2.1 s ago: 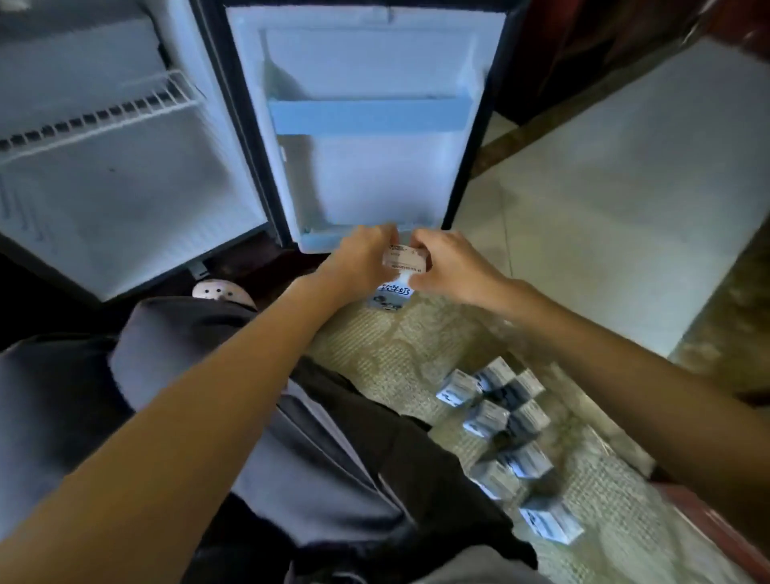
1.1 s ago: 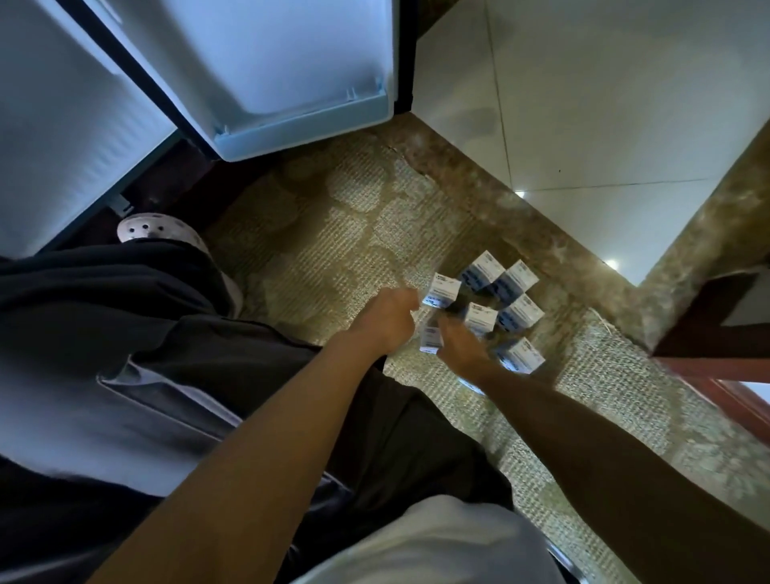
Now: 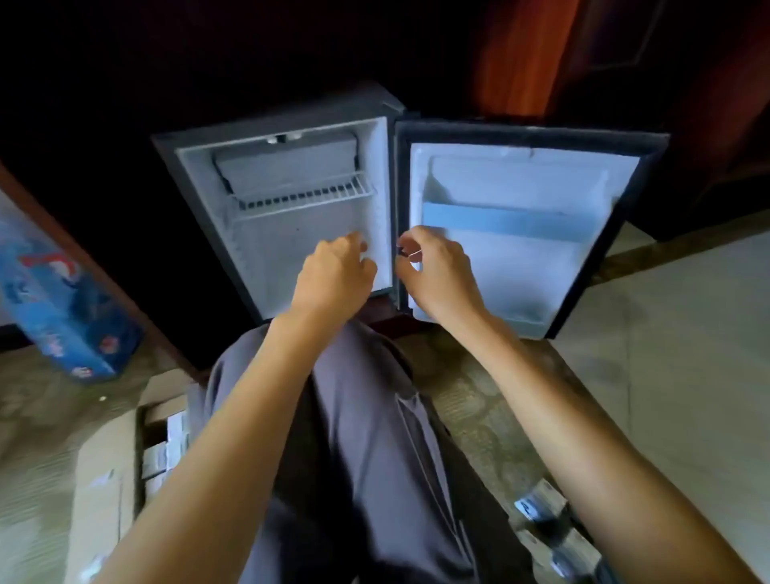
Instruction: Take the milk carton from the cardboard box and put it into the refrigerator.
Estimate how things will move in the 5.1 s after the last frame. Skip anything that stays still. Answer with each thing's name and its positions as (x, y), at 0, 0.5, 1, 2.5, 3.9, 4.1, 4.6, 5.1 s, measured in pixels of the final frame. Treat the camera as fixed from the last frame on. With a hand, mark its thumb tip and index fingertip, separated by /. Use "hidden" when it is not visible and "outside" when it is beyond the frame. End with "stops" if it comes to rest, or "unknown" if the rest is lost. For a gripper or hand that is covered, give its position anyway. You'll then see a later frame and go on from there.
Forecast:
small blue and white milk carton: hidden hidden hidden (106, 545) (244, 177) (254, 178) stops
small blue and white milk carton: hidden hidden hidden (97, 520) (278, 182) (285, 179) stops
left hand: (359, 254)/(361, 242) (66, 413)/(77, 402) (122, 580)/(135, 578) (127, 527)/(97, 559) (243, 186)/(236, 179) (253, 185)/(243, 169) (261, 200)/(249, 187) (256, 189)/(246, 173)
right hand: (401, 255)/(399, 241) (101, 373)/(102, 367) (167, 485)/(163, 488) (133, 498)/(114, 486) (306, 207)/(298, 189) (301, 197)/(296, 181) (281, 186)/(283, 175) (282, 183)/(285, 170)

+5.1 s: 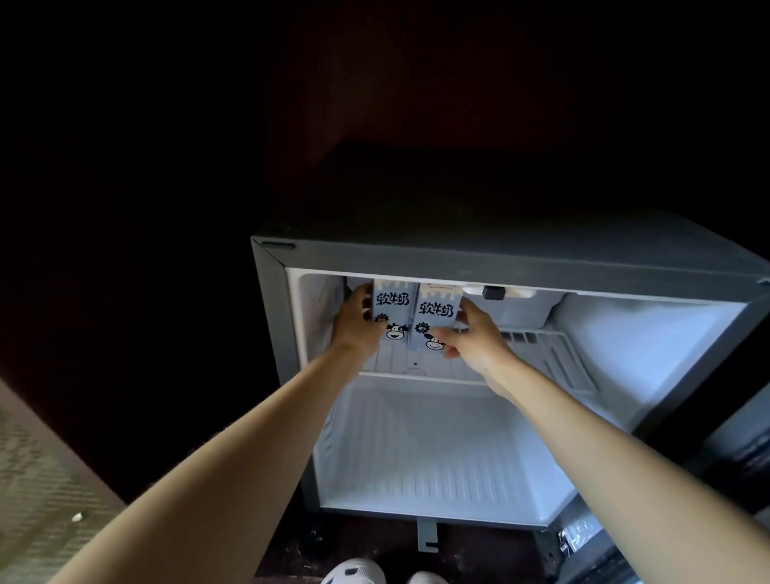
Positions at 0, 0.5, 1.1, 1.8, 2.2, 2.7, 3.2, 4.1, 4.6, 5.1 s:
left hand: (385, 322)/(377, 289) (379, 325)/(377, 291) (381, 319)/(380, 298) (369, 332)/(374, 301) (278, 424)/(290, 368) outside outside outside outside outside
right hand: (431, 326)/(439, 300) (429, 320)/(441, 292) (428, 318)/(431, 292) (418, 340)/(436, 319) (357, 427)/(359, 407) outside outside outside outside outside

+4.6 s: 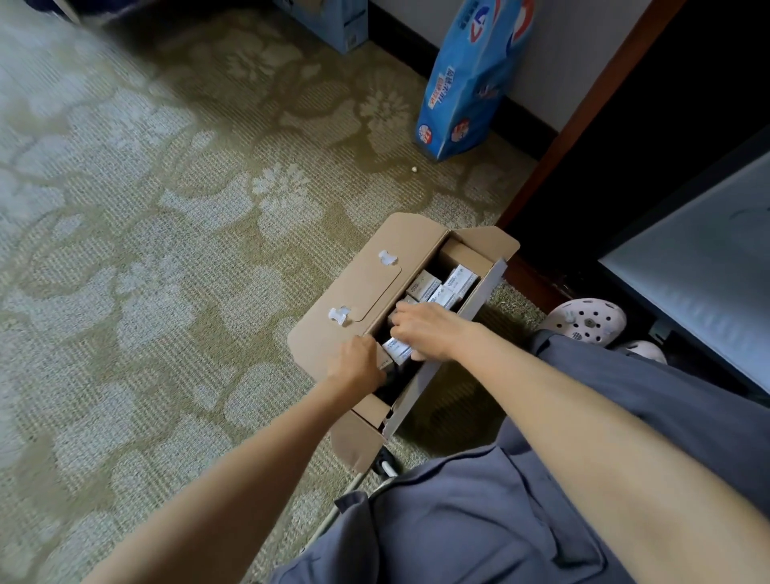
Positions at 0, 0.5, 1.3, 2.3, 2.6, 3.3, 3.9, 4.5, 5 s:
small blue and white milk carton: (383, 361) (442, 266) outside outside outside outside outside outside outside
small blue and white milk carton: (398, 348) (503, 251) outside outside outside outside stops
left hand: (382, 368)/(365, 354) (448, 254)/(428, 234) outside outside outside outside outside outside outside
right hand: (409, 343)/(406, 336) (511, 244)/(514, 225) outside outside outside outside outside outside outside

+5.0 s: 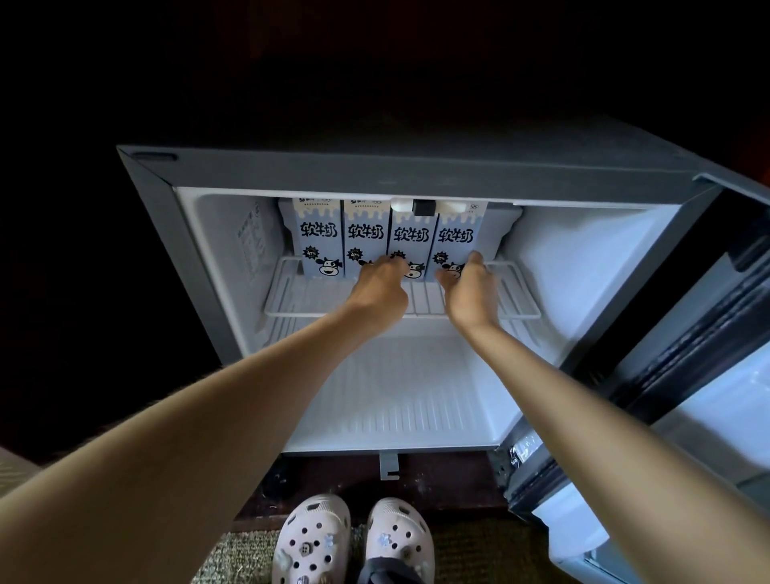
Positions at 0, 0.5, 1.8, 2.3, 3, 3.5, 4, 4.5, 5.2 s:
small blue and white milk carton: hidden hidden outside outside outside outside (371, 398) (381, 374) (398, 362)
small blue and white milk carton: hidden hidden outside outside outside (340, 491) (508, 284) (505, 258) (505, 245)
left hand: (376, 296)/(402, 266) (306, 312)/(332, 297) outside outside outside outside/(180, 474) (390, 403)/(369, 347) (394, 378)/(382, 331) (408, 365)/(395, 327)
right hand: (445, 267)/(457, 265) (415, 331)/(404, 300) outside outside outside (314, 489)/(373, 441) (500, 287)/(544, 271) (497, 256)/(527, 248) (481, 272)/(518, 255)

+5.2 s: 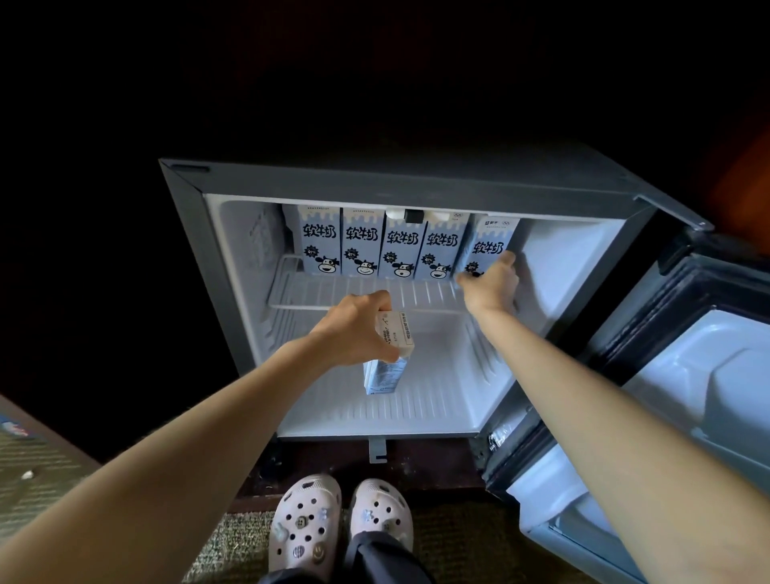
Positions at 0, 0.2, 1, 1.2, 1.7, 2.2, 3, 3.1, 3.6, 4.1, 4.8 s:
small blue and white milk carton: (389, 350) (388, 352) (361, 377) (354, 394) (347, 368) (346, 351) (340, 327) stops
left hand: (397, 353)/(387, 319) (397, 355)/(389, 322) (352, 386)/(364, 348) (331, 387)/(360, 363) (324, 360)/(329, 345) (333, 376)/(341, 352) (342, 349)/(336, 334) (342, 352)/(335, 331) (319, 368)/(325, 349) (122, 461)/(151, 438) outside
right hand: (464, 272)/(498, 258) (463, 272)/(493, 255) (394, 390)/(388, 361) (353, 421)/(352, 380) (339, 388)/(340, 364) (352, 372)/(347, 366) (344, 345)/(343, 353) (343, 345)/(342, 351) (348, 364)/(348, 367) (215, 439)/(226, 434) outside

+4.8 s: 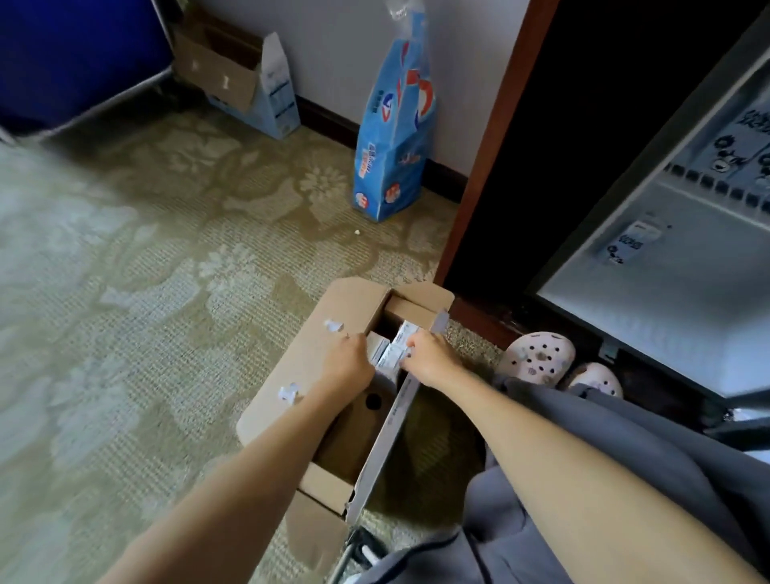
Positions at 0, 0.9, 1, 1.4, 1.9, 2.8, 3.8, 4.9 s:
small blue and white milk carton: (377, 350) (371, 375) (372, 369) (428, 294) (628, 291) (618, 280) (627, 270) (652, 276)
small blue and white milk carton: (392, 358) (392, 359) (394, 352) (490, 298) (745, 324) (694, 289) (674, 263) (682, 241)
left hand: (365, 363)/(362, 350) (364, 395)/(373, 363) (371, 385)/(371, 350) (419, 299)/(431, 261) (611, 274)/(659, 244) (604, 266)/(633, 257) (615, 264)/(643, 257) (652, 274)/(661, 263)
right hand: (402, 359)/(404, 361) (388, 379)/(405, 350) (390, 365)/(408, 339) (470, 298)/(502, 287) (682, 304)/(713, 313) (668, 292)/(692, 295) (634, 280)/(655, 270) (613, 310)/(627, 285)

